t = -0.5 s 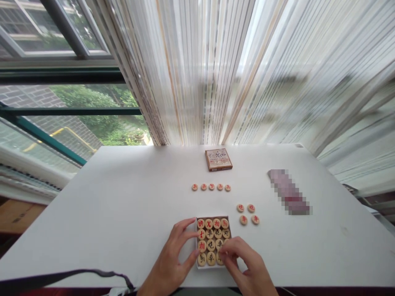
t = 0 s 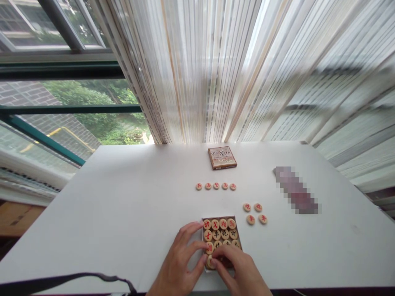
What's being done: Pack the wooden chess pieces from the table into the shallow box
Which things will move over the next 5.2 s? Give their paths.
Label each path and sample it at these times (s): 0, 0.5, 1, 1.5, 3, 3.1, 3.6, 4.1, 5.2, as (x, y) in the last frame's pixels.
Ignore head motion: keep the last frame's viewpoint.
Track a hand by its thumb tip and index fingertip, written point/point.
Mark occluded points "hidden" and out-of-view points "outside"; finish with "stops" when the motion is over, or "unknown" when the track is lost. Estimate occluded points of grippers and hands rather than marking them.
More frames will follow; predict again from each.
left hand: (201, 253)/(208, 248) (200, 252)/(208, 247) (202, 254)/(208, 249) (202, 250)/(210, 239) (207, 226)/(210, 216) (208, 214)/(211, 204) (207, 167)/(207, 166) (199, 183)/(199, 184) (216, 203)/(216, 205)
right hand: (215, 260)/(211, 263) (217, 255)/(215, 261) (221, 252)/(216, 252) (222, 249)/(211, 239) (248, 236)/(241, 228) (254, 234)/(247, 227) (266, 237)/(260, 229) (267, 224)/(266, 216) (263, 223)/(265, 216)

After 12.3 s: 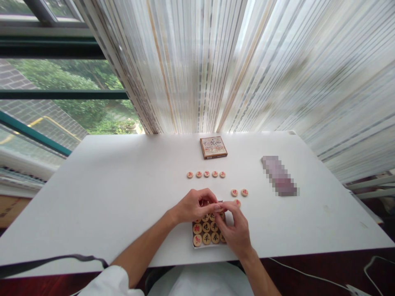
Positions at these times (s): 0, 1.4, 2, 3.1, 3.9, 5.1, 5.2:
round wooden chess piece with red character: (217, 208) (219, 206) (213, 218) (204, 218) stops
round wooden chess piece with red character: (244, 192) (244, 192) (244, 192) (244, 192) (244, 192) (248, 197) (247, 203)
left hand: (220, 208)/(217, 205) (214, 210)/(216, 202) (213, 208)/(215, 203) (211, 205)/(213, 202) (208, 217)/(210, 203) (200, 214)/(202, 211) (207, 223)/(210, 218)
right hand: (218, 212)/(218, 207) (223, 209)/(225, 204) (216, 226)/(214, 221) (208, 224)/(203, 220) (242, 207)/(242, 202) (250, 202)/(248, 194) (248, 210)/(247, 200)

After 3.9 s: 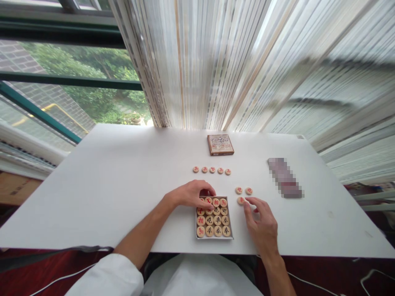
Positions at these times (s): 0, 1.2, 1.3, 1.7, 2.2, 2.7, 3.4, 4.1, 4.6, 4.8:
round wooden chess piece with red character: (249, 191) (254, 195) (252, 201) (230, 223) (228, 214) (235, 209) stops
left hand: (213, 211)/(215, 198) (206, 206)/(208, 203) (213, 215)/(216, 210) (232, 228)/(230, 218) (216, 214)/(218, 209) (216, 208)/(218, 201) (216, 207)/(218, 200) (210, 207)/(212, 200) stops
right hand: (246, 204)/(246, 199) (254, 200)/(253, 192) (253, 207)/(253, 197) (235, 230)/(234, 221) (230, 220)/(227, 210) (235, 215)/(233, 205) (235, 213)/(235, 203) (235, 213)/(234, 204) (235, 212)/(236, 210) (236, 211)/(235, 208)

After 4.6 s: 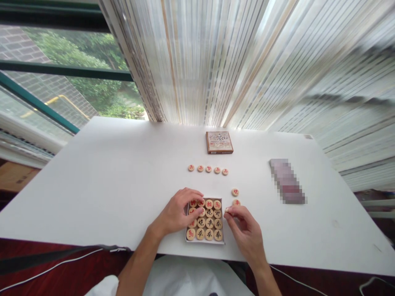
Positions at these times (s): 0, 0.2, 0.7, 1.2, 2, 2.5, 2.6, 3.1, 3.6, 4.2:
round wooden chess piece with red character: (228, 210) (227, 211) (230, 208) (216, 215) (202, 208) (210, 214) (209, 215) (212, 217) (209, 212) (209, 212)
left hand: (202, 210)/(204, 202) (201, 210)/(205, 203) (201, 208)/(205, 202) (215, 223)/(220, 215) (206, 216)/(201, 204) (209, 220)/(212, 217) (210, 220)/(211, 218) (214, 221)/(211, 219) (215, 214)/(212, 212) (211, 217)/(211, 213)
right hand: (228, 216)/(229, 214) (229, 215)/(228, 212) (232, 214)/(231, 206) (220, 221)/(218, 213) (228, 217)/(226, 213) stops

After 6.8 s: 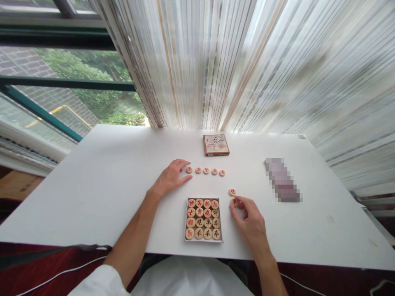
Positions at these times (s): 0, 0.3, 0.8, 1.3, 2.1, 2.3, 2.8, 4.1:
round wooden chess piece with red character: (234, 202) (234, 201) (214, 192) (212, 194) (199, 182) (200, 182) (200, 183) (202, 177)
round wooden chess piece with red character: (232, 192) (232, 192) (232, 192) (232, 192) (232, 192) (232, 192) (217, 184) (209, 182)
left hand: (191, 175)/(192, 164) (193, 174)/(195, 166) (209, 192)/(211, 187) (211, 195)/(211, 192) (200, 181)/(200, 181) (200, 181)/(200, 180) (198, 180)/(197, 177) (203, 182)/(203, 173)
right hand: (234, 205)/(235, 197) (233, 205)/(235, 197) (216, 199)/(215, 190) (214, 201)/(213, 192) (233, 202)/(232, 197) (235, 199)/(236, 193) (217, 187)/(217, 186) (220, 180)/(218, 177)

